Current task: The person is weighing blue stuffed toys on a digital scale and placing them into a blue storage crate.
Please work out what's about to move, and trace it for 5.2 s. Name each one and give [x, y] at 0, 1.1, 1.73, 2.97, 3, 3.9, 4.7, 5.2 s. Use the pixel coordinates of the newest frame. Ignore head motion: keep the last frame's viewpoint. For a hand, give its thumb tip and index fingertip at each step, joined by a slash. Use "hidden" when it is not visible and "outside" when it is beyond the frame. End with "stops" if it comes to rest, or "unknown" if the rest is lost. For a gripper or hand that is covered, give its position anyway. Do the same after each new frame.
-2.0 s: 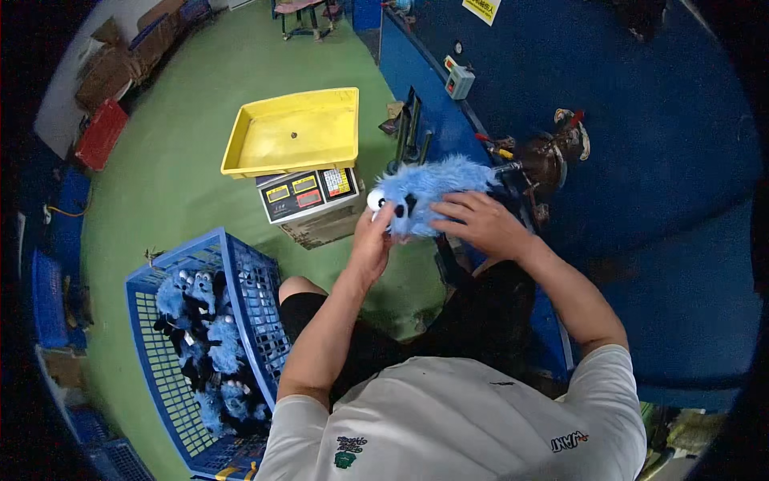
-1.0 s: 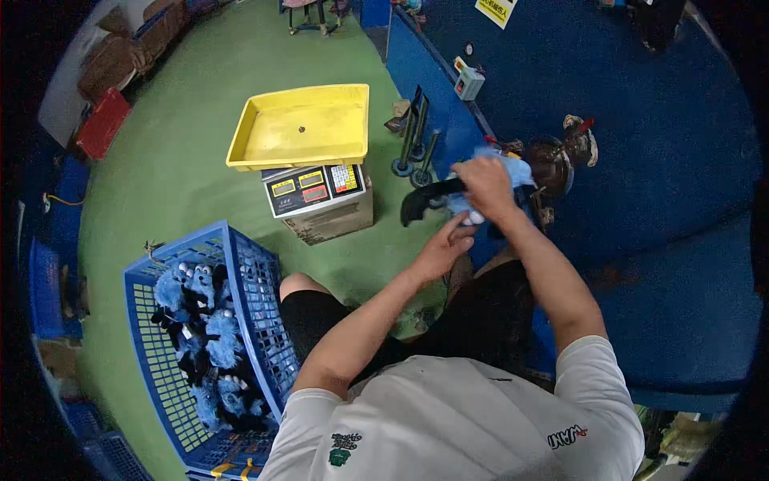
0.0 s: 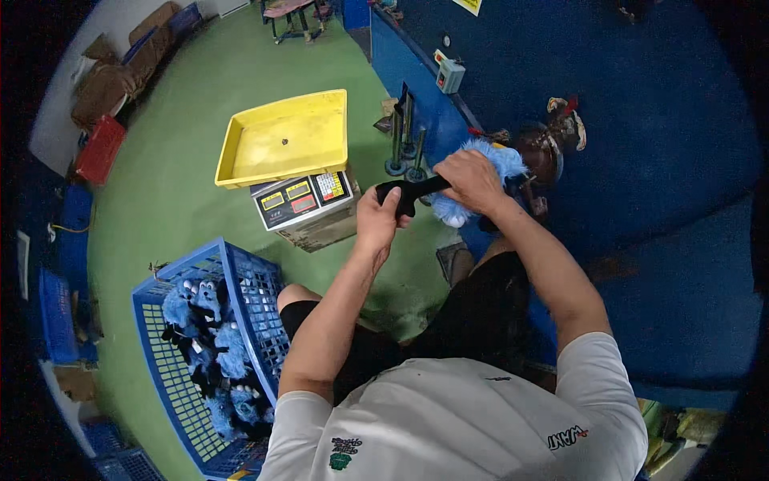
blue furry stuffed toy with black limbs: [477, 178] [411, 202] [433, 187] [433, 194] [429, 191] [434, 189] [430, 185] [397, 201]
left hand: [396, 191]/[399, 187] [356, 228]/[347, 209] [396, 192]/[393, 187] [387, 203]/[387, 197] [383, 203]/[384, 197] [393, 201]/[382, 182] [395, 191]/[384, 179] [355, 211]/[348, 201]
right hand: [443, 186]/[444, 175] [373, 181]/[393, 179] [434, 186]/[431, 169] [428, 186]/[430, 176] [428, 187]/[429, 177] [431, 186]/[433, 178] [429, 179]/[435, 175] [383, 197]/[391, 185]

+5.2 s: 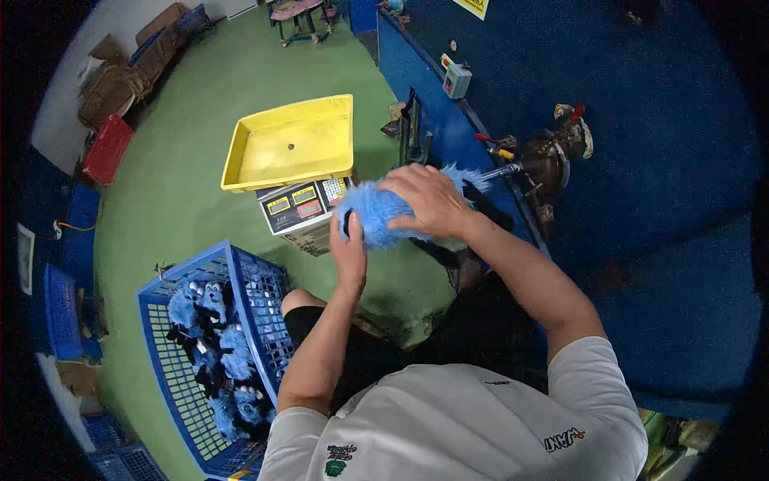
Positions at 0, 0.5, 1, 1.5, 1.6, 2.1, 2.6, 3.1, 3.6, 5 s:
blue furry stuffed toy with black limbs: [402, 207] [454, 187] [439, 195] [449, 184] [438, 190] [431, 189] [438, 187] [449, 189] [407, 201] [380, 196]
left hand: [359, 216]/[353, 206] [414, 199]/[397, 178] [412, 221]/[386, 200] [420, 201]/[397, 175] [406, 206]/[385, 182] [398, 215]/[386, 205] [400, 207]/[385, 194] [409, 213]/[394, 202] [377, 228]/[364, 217] [392, 217]/[384, 208]
right hand: [388, 203]/[396, 191] [462, 150]/[474, 160] [444, 159]/[456, 167] [462, 152]/[473, 160] [451, 155]/[462, 163] [449, 155]/[460, 162] [454, 152]/[465, 158] [460, 150]/[473, 156] [413, 162]/[429, 170] [425, 177]/[438, 182]

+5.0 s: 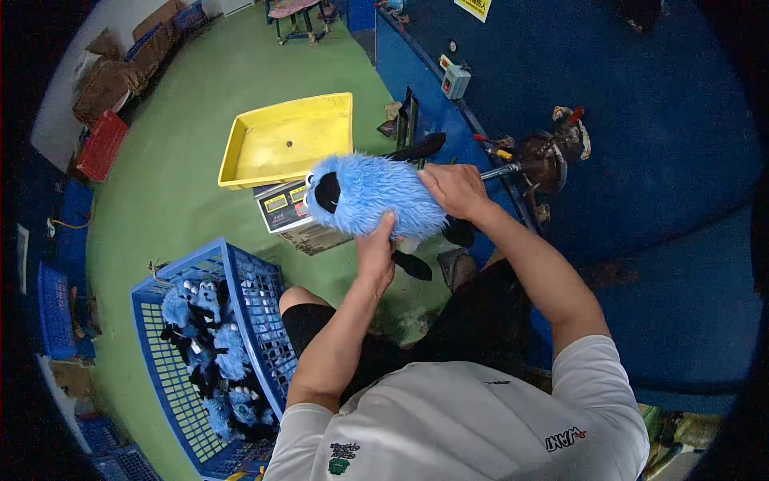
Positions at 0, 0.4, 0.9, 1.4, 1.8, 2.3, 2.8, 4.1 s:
blue furry stuffed toy with black limbs: [377, 196] [325, 187] [260, 135] [291, 148] [291, 148] [290, 149] [184, 237] hidden
blue furry stuffed toy with black limbs: [231, 351] [231, 351] [231, 351] [231, 351] [231, 351] [231, 351] hidden [252, 342]
left hand: [390, 216]/[382, 207] [320, 205]/[319, 203] [258, 150]/[269, 157] [298, 243]/[309, 245] [248, 214]/[250, 214] [284, 175]/[285, 193] [158, 273]/[168, 270] [261, 341]/[251, 344]
right hand: [423, 177]/[435, 182] [421, 182]/[433, 184] [418, 178]/[435, 183] [421, 180]/[434, 182] [422, 181]/[436, 184] [427, 176]/[441, 181] [427, 175]/[443, 177] [469, 159]/[474, 171]

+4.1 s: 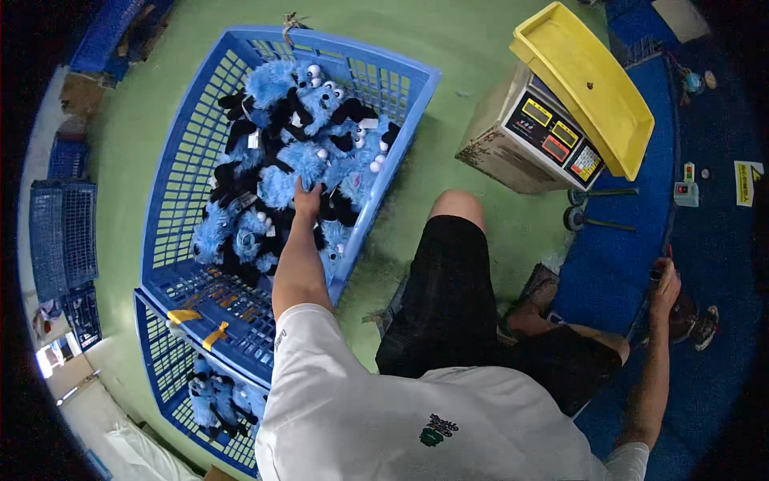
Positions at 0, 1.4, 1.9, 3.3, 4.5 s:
blue furry stuffed toy with black limbs: [294, 172] [515, 112] [534, 174] [518, 165] [512, 168]
left hand: [319, 186]/[300, 178] [601, 149]/[621, 141] [579, 182]/[586, 174] [530, 150]/[550, 141] [538, 166]/[561, 156]
right hand: [669, 264]/[656, 266] [590, 256]/[579, 228] [598, 271]/[600, 255] [600, 267]/[599, 269] [615, 253]/[603, 242]

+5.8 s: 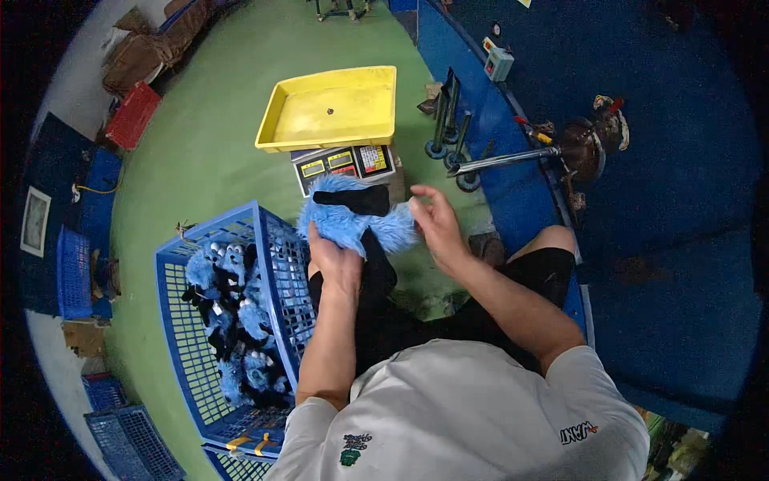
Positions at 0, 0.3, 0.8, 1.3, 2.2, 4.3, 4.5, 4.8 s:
blue furry stuffed toy with black limbs: [353, 216] [355, 213] [428, 182] [458, 157] [522, 164] [523, 162] [530, 162] [536, 161]
left hand: [314, 215]/[325, 200] [318, 211]/[332, 197] [391, 206]/[389, 207] [435, 192]/[434, 162] [425, 193]/[425, 171] [424, 192]/[423, 189] [442, 190]/[441, 188] [469, 182]/[470, 180]
right hand: [413, 210]/[414, 191] [402, 205]/[400, 187] [484, 167]/[479, 147] [453, 166]/[450, 147] [484, 165]/[482, 152] [489, 164]/[489, 159] [503, 163]/[502, 157] [510, 163]/[508, 157]

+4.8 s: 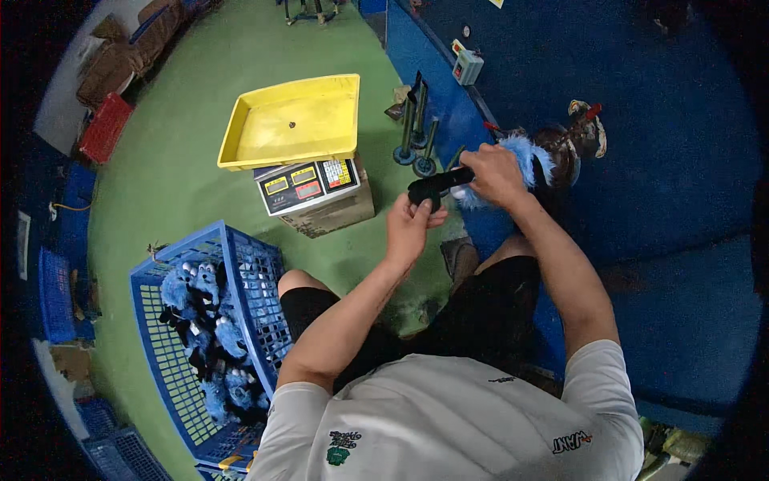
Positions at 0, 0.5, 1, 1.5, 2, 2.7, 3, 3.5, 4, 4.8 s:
blue furry stuffed toy with black limbs: [507, 170] [500, 173] [508, 170] [498, 171] [479, 177] [438, 194] [451, 195] [458, 190] [507, 170] [491, 178]
left hand: [436, 195]/[438, 192] [402, 200]/[410, 198] [417, 178]/[419, 179] [400, 191]/[403, 189] [368, 223]/[375, 219] [415, 209]/[408, 187] [423, 206]/[425, 196] [426, 201]/[428, 206] [398, 182]/[414, 185] [412, 186]/[413, 192]
right hand: [479, 172]/[477, 166] [464, 176]/[462, 170] [473, 176]/[473, 168] [463, 177]/[460, 169] [431, 187]/[428, 178] [440, 185]/[435, 169] [416, 166]/[430, 169] [431, 146]/[446, 155] [455, 171]/[467, 159] [455, 184]/[460, 169]

